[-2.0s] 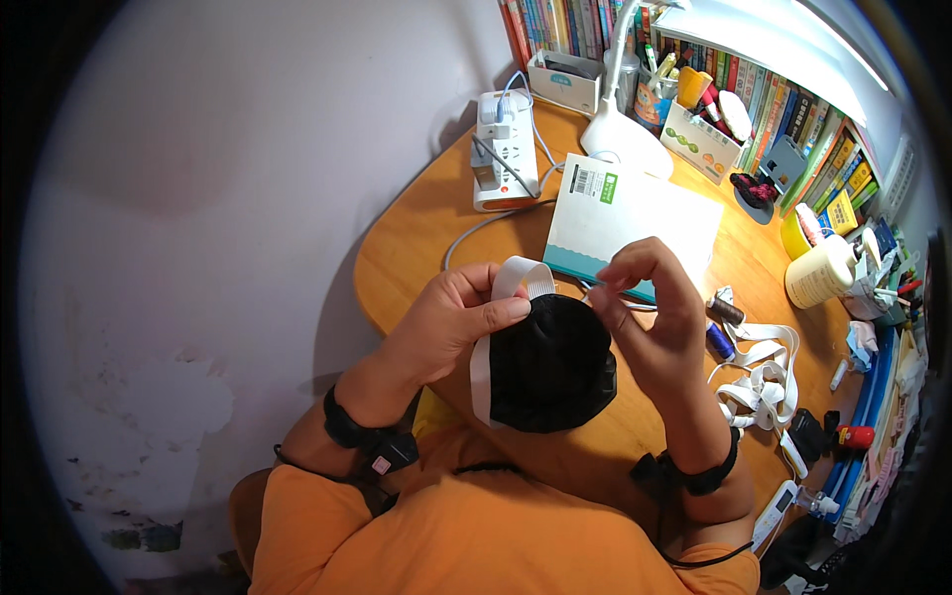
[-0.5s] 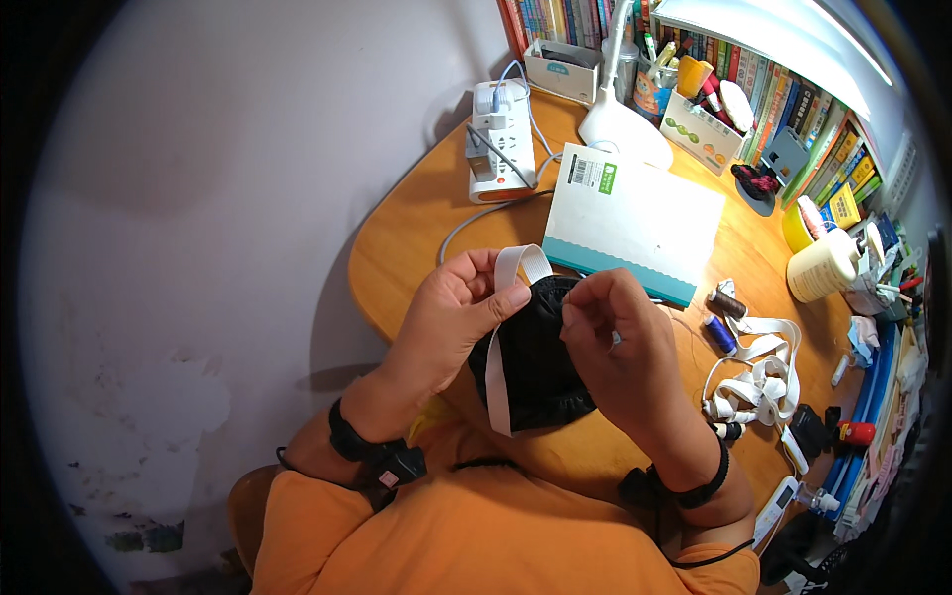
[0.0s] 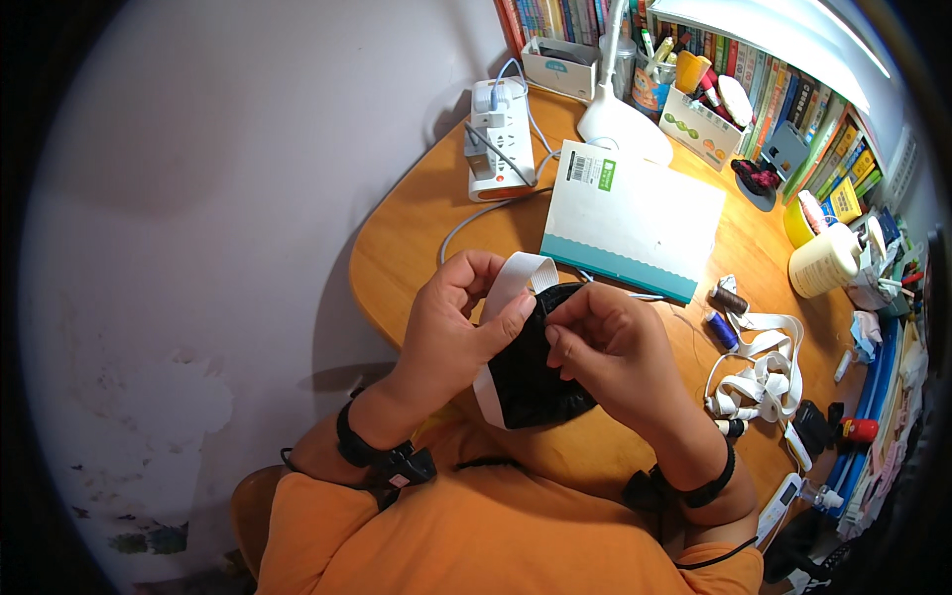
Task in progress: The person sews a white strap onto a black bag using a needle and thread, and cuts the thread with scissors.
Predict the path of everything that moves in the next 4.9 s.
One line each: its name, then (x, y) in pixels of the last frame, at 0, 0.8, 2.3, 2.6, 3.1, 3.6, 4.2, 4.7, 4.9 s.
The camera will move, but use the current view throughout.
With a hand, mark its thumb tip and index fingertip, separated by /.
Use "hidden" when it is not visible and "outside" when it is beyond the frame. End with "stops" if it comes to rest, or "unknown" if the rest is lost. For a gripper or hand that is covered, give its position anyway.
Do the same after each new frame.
black fabric bag with white strap: (531, 364) (527, 374) (585, 298) (590, 296) (594, 298) (591, 290) (603, 292) (570, 313) (572, 312)
sewing needle with thread: (546, 330) hidden (559, 336) (566, 342) (573, 334) (561, 313) (581, 331) (571, 285) (575, 287)
left hand: (528, 300)/(516, 277) (529, 319)/(525, 313) (545, 351)/(538, 321) (548, 368)/(547, 343) (555, 360)/(549, 347) (547, 337)/(541, 320) (571, 353)/(560, 335) (556, 300)/(556, 285) (560, 303)/(559, 287)
right hand: (550, 335)/(556, 332) (548, 332)/(551, 285) (567, 361)/(567, 340) (575, 368)/(570, 349) (581, 369)/(579, 361) (578, 359)/(587, 351) (587, 373)/(604, 373) (583, 326)/(616, 309) (585, 318)/(619, 296)

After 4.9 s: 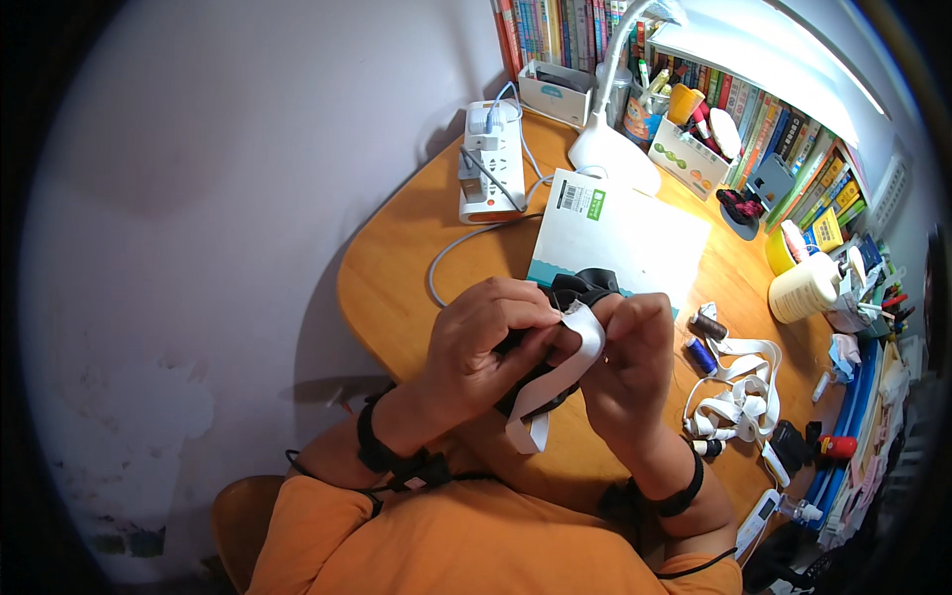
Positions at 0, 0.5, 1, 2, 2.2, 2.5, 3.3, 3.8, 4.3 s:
black fabric bag with white strap: (559, 339) (549, 336) (567, 337) (558, 347) (544, 325) (501, 299) (520, 302) (527, 299) (524, 293)
red-handled scissors: hidden hidden hidden hidden hidden (902, 303) (890, 293) hidden (643, 281)
left hand: (548, 330)/(549, 315) (532, 334)/(543, 325) (540, 336)/(552, 332) (547, 302)/(547, 299) (481, 253)/(488, 255) (454, 243)/(458, 248) (500, 340)/(502, 345) (504, 306)/(514, 309) (524, 323)/(534, 326)
right hand: (572, 344)/(606, 325) (575, 335)/(578, 325) (624, 289)/(628, 297) (606, 280)/(602, 275) (729, 269)/(733, 253) (843, 349)/(842, 346) (885, 288)/(884, 300) (927, 269)/(923, 274) (679, 320)/(675, 305)

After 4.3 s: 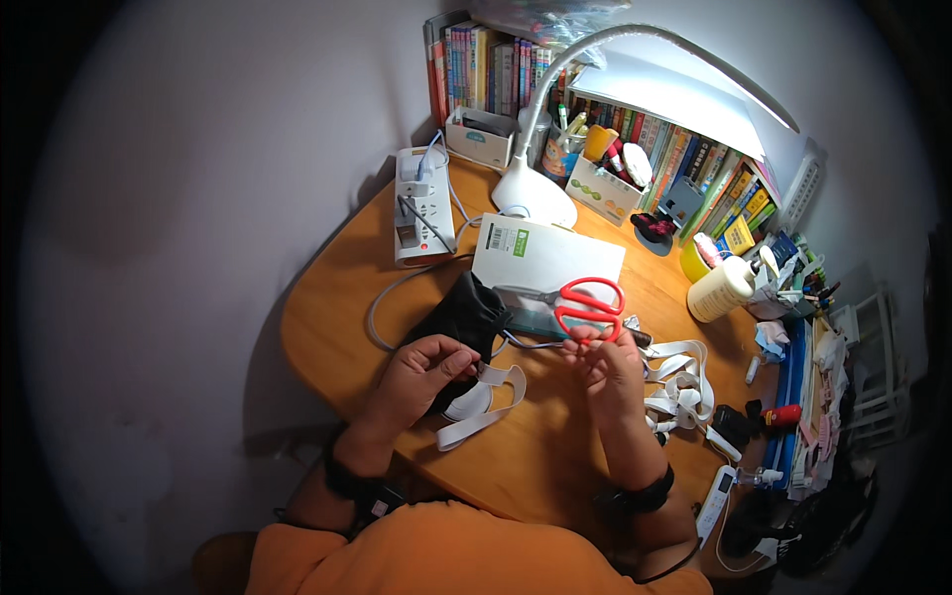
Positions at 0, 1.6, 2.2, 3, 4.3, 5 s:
black fabric bag with white strap: (461, 327) (478, 332) (482, 327) (489, 314) (493, 316) (495, 307)
red-handled scissors: (568, 305) (561, 389) (532, 401) (523, 382) (522, 380) (654, 305)
left hand: (464, 355)/(473, 356) (484, 289)/(482, 296) (485, 302)/(481, 305) (490, 315)/(485, 312) (491, 317)/(488, 317) (465, 307)/(470, 311)
right hand: (606, 335)/(600, 322) (538, 413)/(517, 395) (516, 428)/(482, 404) (501, 396)/(478, 383) (502, 400)/(478, 379) (648, 318)/(660, 293)

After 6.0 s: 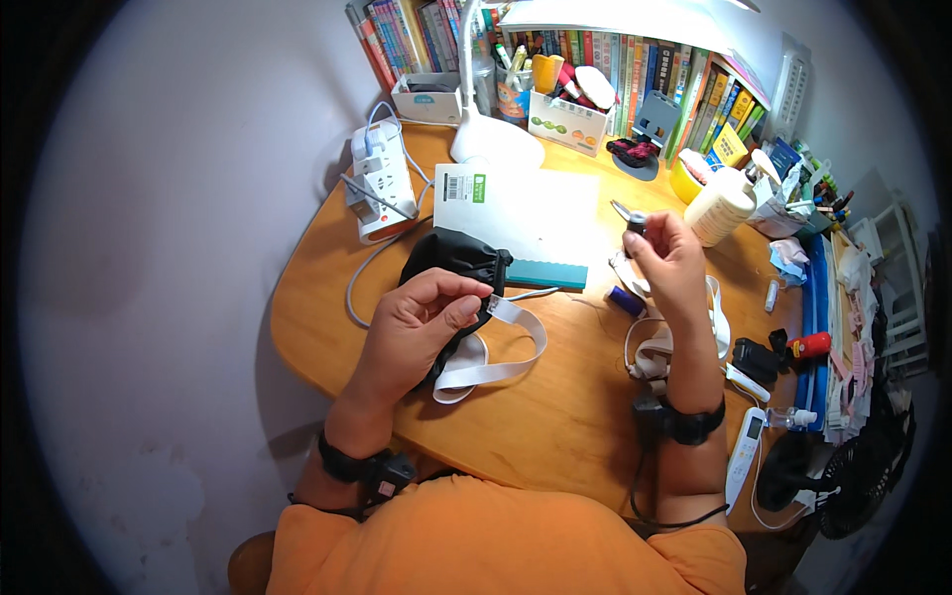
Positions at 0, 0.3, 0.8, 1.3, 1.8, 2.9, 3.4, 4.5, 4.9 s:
black fabric bag with white strap: (451, 275) (451, 275) (451, 275) (451, 275) (451, 275) (439, 269) (461, 252) (478, 271) (477, 264)
dark brown thread spool: (635, 231) (562, 254) (544, 270) (537, 274) (532, 281) (641, 238) stops
sewing needle with thread: (492, 295) (513, 298) (510, 297) (510, 294) (505, 291) hidden hidden hidden hidden
left hand: (476, 300)/(483, 291) (504, 306)/(504, 298) (495, 295)/(492, 292) (499, 297)/(494, 293) (508, 300)/(500, 286) (499, 315)/(493, 301) (522, 287)/(519, 289) (526, 307)/(517, 299) (509, 305)/(505, 300)
right hand: (627, 242)/(634, 235) (579, 254)/(559, 244) (561, 276)/(545, 252) (555, 283)/(537, 258) (546, 291)/(531, 264) (513, 312)/(515, 296) (534, 319)/(539, 303) (528, 301)/(535, 302) (527, 303)/(534, 302)

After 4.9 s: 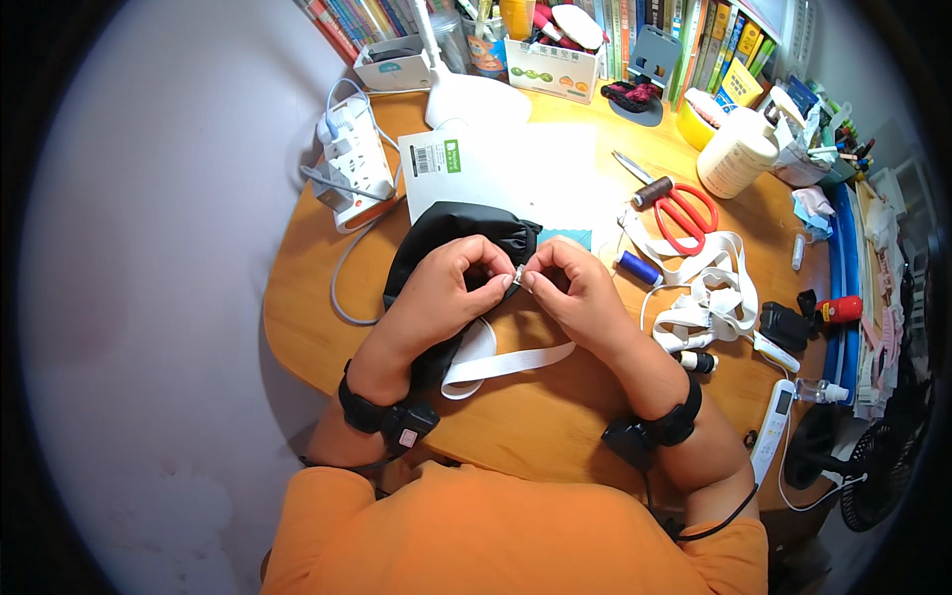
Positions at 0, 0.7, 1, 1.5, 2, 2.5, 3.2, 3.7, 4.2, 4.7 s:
black fabric bag with white strap: (454, 250) (463, 254) (461, 257) (462, 256) (480, 272) (483, 274) (460, 304) (439, 296) stops
left hand: (507, 283)/(502, 277) (510, 285)/(502, 275) (511, 290)/(505, 280) (510, 286)/(508, 278) (499, 322)/(513, 253) (515, 262)/(542, 236) (495, 304)/(514, 259) (531, 311)/(519, 291) (518, 299)/(510, 293) (521, 303)/(511, 300)
right hand: (528, 278)/(536, 275) (530, 288)/(537, 280) (525, 289)/(537, 284) (529, 289)/(539, 283) (534, 276)/(540, 275) (559, 249)/(563, 250) (548, 276)/(553, 275) (536, 291)/(545, 292) (536, 296)/(544, 292) (532, 301)/(543, 294)

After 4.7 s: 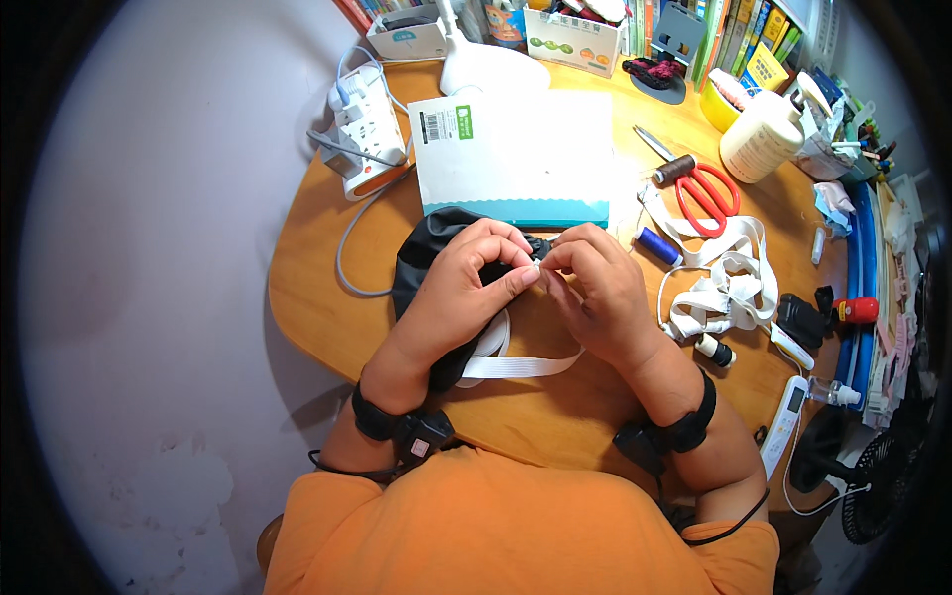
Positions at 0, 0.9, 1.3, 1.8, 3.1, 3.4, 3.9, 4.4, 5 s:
black fabric bag with white strap: (449, 268) (450, 266) (450, 263) (469, 260) (471, 271) (459, 267) (452, 263) (454, 257) (456, 256)
left hand: (534, 277)/(524, 273) (532, 281)/(522, 273) (524, 276)/(518, 273) (513, 277)/(507, 273) stops
right hand: (546, 275)/(557, 268) (548, 282)/(550, 270) (551, 275)/(553, 261) (537, 283)/(537, 267) (554, 272)/(557, 262) (537, 285)/(550, 274) (539, 284)/(553, 279) (545, 274)/(549, 264) (535, 283)/(540, 275)

